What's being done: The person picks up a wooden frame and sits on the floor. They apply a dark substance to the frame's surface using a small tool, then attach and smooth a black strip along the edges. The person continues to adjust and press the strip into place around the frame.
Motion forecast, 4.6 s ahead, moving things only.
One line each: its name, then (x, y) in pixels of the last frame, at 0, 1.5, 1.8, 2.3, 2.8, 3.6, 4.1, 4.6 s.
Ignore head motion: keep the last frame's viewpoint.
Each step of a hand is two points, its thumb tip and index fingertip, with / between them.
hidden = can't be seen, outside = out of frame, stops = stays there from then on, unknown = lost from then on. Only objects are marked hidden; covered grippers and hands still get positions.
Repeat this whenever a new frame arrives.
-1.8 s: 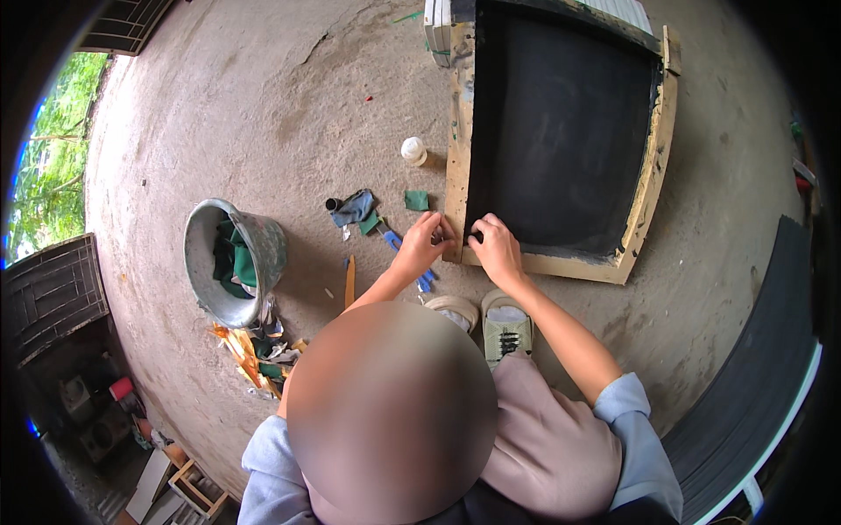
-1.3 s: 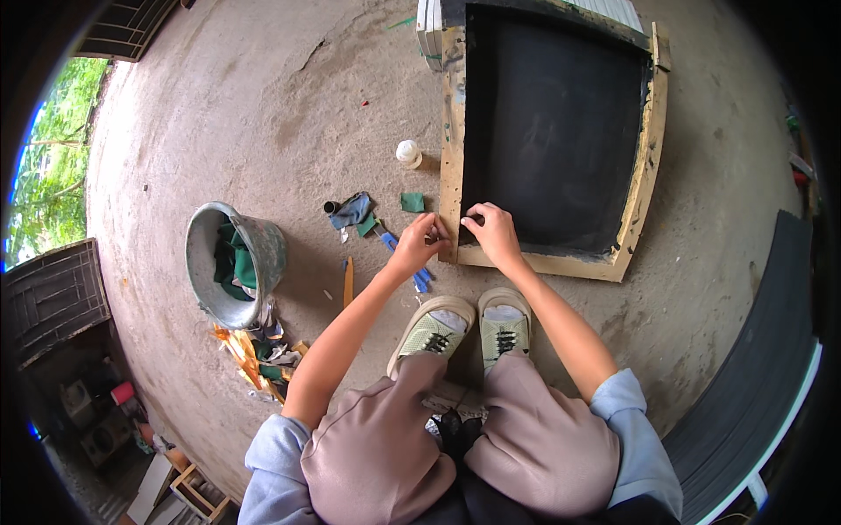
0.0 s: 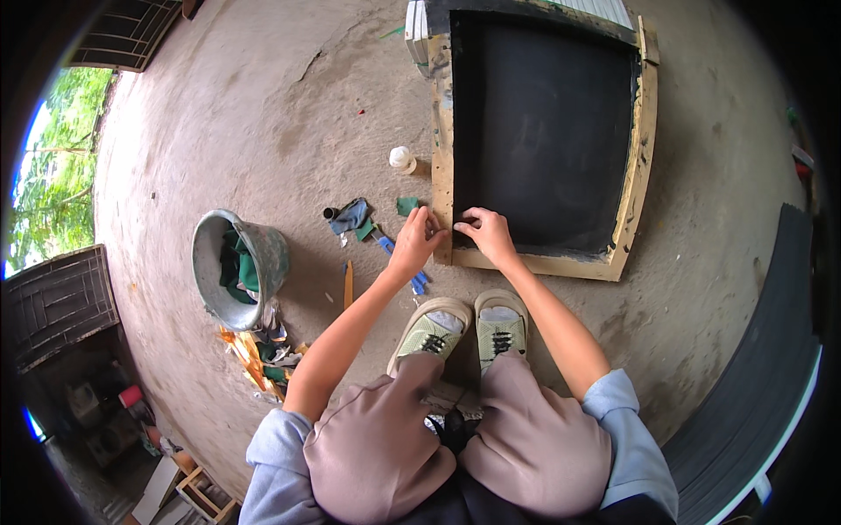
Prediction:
left hand: (446, 235)/(433, 227) (570, 262)/(571, 248) (597, 261)/(594, 248) (600, 260)/(595, 248) (591, 252)/(587, 244) (591, 249)/(591, 241) (587, 247)/(586, 246) (589, 248)/(579, 238)
right hand: (460, 224)/(465, 222) (619, 271)/(622, 267) (606, 267)/(613, 265) (600, 265)/(614, 265) (599, 264)/(614, 264) (598, 258)/(616, 263) (600, 256)/(608, 254) (594, 258)/(607, 252)

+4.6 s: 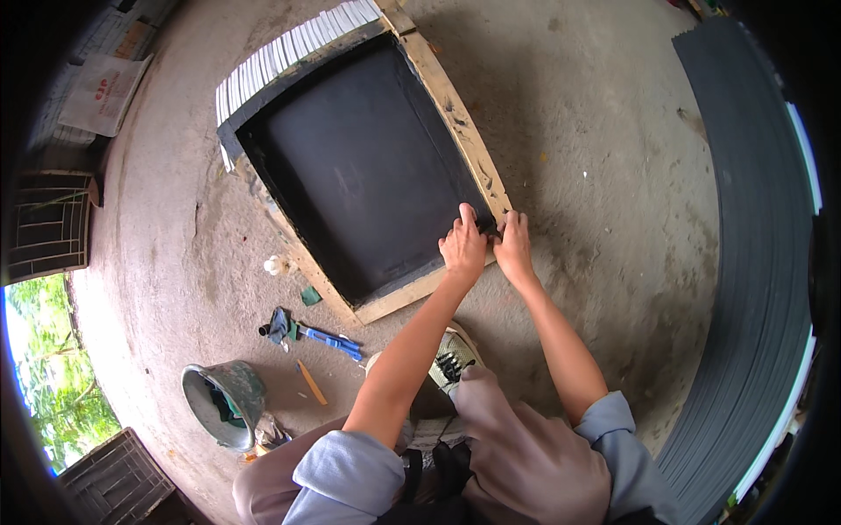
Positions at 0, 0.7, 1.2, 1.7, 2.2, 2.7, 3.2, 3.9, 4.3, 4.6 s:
black tape strip: hidden hidden hidden hidden (466, 248) (445, 253) (435, 259) (462, 232) (470, 241) (460, 256)
left hand: (486, 232)/(473, 229) (470, 233)/(465, 241) (465, 242)/(463, 227) (484, 239)/(463, 228) (492, 237)/(473, 230) (475, 235)/(463, 239) (434, 241)/(421, 258) (408, 255)/(386, 232) (408, 253)/(399, 225) (408, 249)/(400, 221)
right hand: (497, 237)/(504, 224) (498, 233)/(507, 220) (492, 233)/(505, 221) (492, 233)/(503, 223) (504, 237)/(511, 225) (504, 223)/(510, 215) (507, 223)/(513, 217) (447, 239)/(479, 243) (456, 247)/(475, 257) (449, 259)/(462, 262)

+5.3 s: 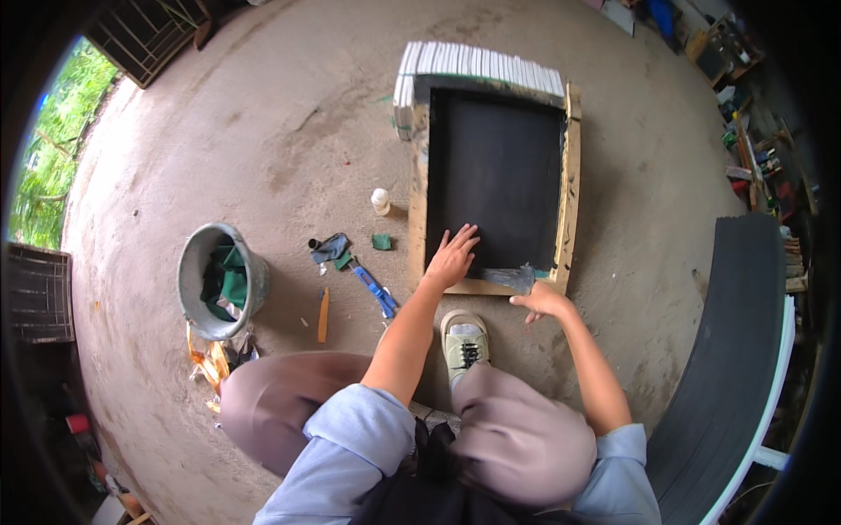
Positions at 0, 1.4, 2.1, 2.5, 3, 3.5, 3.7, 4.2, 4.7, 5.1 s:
wooden frame with black screen: (495, 184) (498, 174) (491, 161) stops
black tape strip: (513, 277) (505, 268) (483, 263) (475, 258) (466, 258) (488, 246) (505, 268) (503, 259) (484, 264) (479, 260)
left hand: (473, 255)/(478, 237) (433, 216)/(411, 193) (421, 220)/(408, 194) (424, 220)/(413, 195) (423, 219)/(414, 194) (431, 222)/(417, 191) (427, 231)/(418, 198) (421, 235)/(407, 204) (425, 204)/(405, 186) (417, 200)/(409, 187)
right hand: (511, 299)/(523, 305) (517, 272)/(518, 260) (490, 263)/(500, 253) (476, 263)/(487, 271) (472, 262)/(481, 271) (508, 227)/(502, 207) (528, 211)/(530, 198) (518, 243)/(522, 235) (492, 263)/(495, 255) (484, 259)/(488, 259)

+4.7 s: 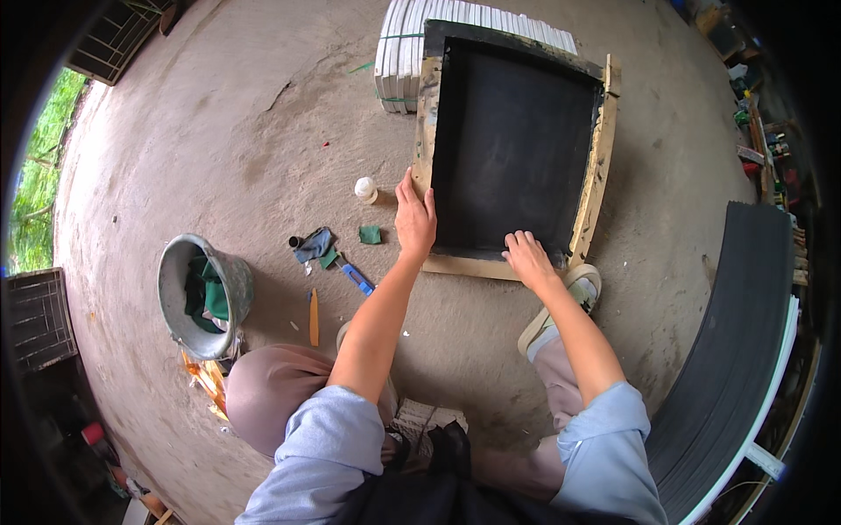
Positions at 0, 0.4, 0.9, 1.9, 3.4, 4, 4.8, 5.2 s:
black tape strip: (497, 255) (492, 252) (452, 261) (496, 236) (453, 196) (486, 192) (448, 225) (448, 171)
left hand: (431, 191)/(408, 170) (422, 187)/(412, 171) (417, 187)/(409, 172) (424, 186)/(418, 174) (413, 179)/(408, 192) (420, 181)/(418, 192) (430, 100)/(413, 112) (420, 96)/(417, 110)
right hand: (506, 254)/(509, 244) (498, 251)/(501, 250) (465, 284)/(465, 281) (556, 248)/(565, 230) (465, 206)/(466, 221) (502, 179)/(516, 177) (427, 180)/(432, 201) (453, 173)/(454, 179)

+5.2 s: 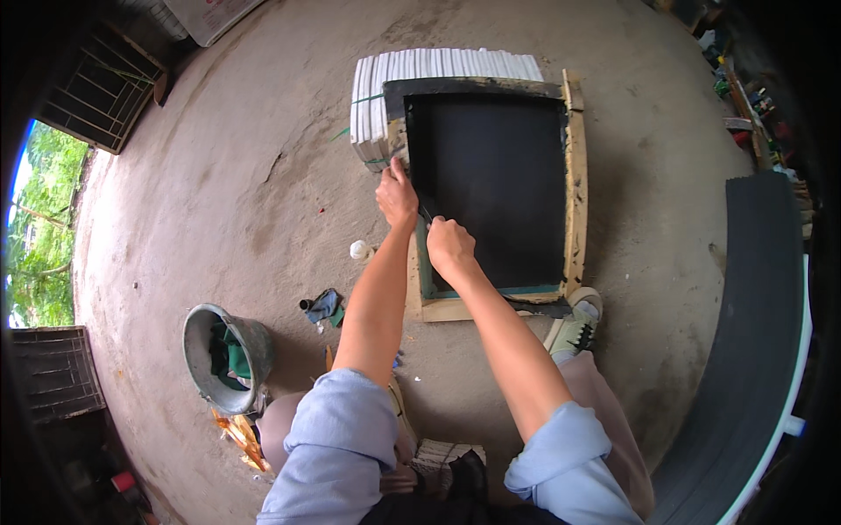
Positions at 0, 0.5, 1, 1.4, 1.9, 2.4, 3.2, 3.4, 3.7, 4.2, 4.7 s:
wooden frame with black screen: (488, 194) (497, 192) (500, 223) (527, 234) (520, 243) (535, 260) (536, 223) (532, 230) (538, 236) (537, 244) (532, 244)
black tape strip: (431, 223) (434, 235) (442, 286) (447, 285) (420, 321) (446, 315) (438, 301) (426, 306) (432, 322) (451, 268) (467, 278)
left hand: (393, 158)/(394, 169) (380, 181)/(384, 181) (370, 207)/(369, 200) (364, 148)/(363, 151) (341, 177)/(356, 170) (348, 218)/(328, 192) (334, 91)/(344, 97) (332, 95)/(341, 96) (332, 100)/(338, 98) (334, 104)/(336, 98) (341, 101)/(347, 102)
right hand: (434, 227)/(437, 231) (447, 265)/(456, 270) (458, 331)/(469, 324) (452, 331)/(472, 323) (513, 279)/(508, 272) (430, 247)/(425, 244) (408, 224)/(411, 247) (407, 225)/(403, 246) (420, 245)/(417, 269) (445, 290)/(440, 315) (460, 307)/(456, 311)

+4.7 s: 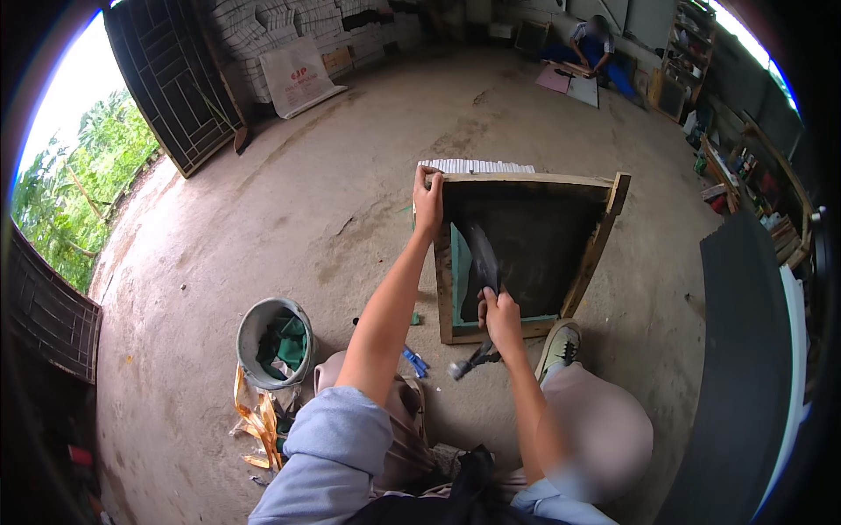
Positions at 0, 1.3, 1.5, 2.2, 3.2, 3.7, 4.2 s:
wooden frame with black screen: (523, 255) (529, 244) (539, 239) (532, 235) (498, 246) (504, 256) (487, 229)
black tape strip: (488, 276) (478, 285) (492, 290) (482, 338) (499, 310) (514, 329) (486, 301)
left hand: (437, 173)/(437, 175) (439, 174)/(446, 178) (441, 166)/(450, 169) (432, 161)/(439, 161) (421, 183)/(415, 179) (455, 278)/(424, 237) (442, 243)/(412, 212)
right hand: (483, 288)/(480, 298) (467, 226)/(473, 232) (471, 221)/(475, 224) (464, 209)/(464, 222) (494, 230)/(500, 241) (527, 254)/(530, 248) (523, 275)/(520, 255)

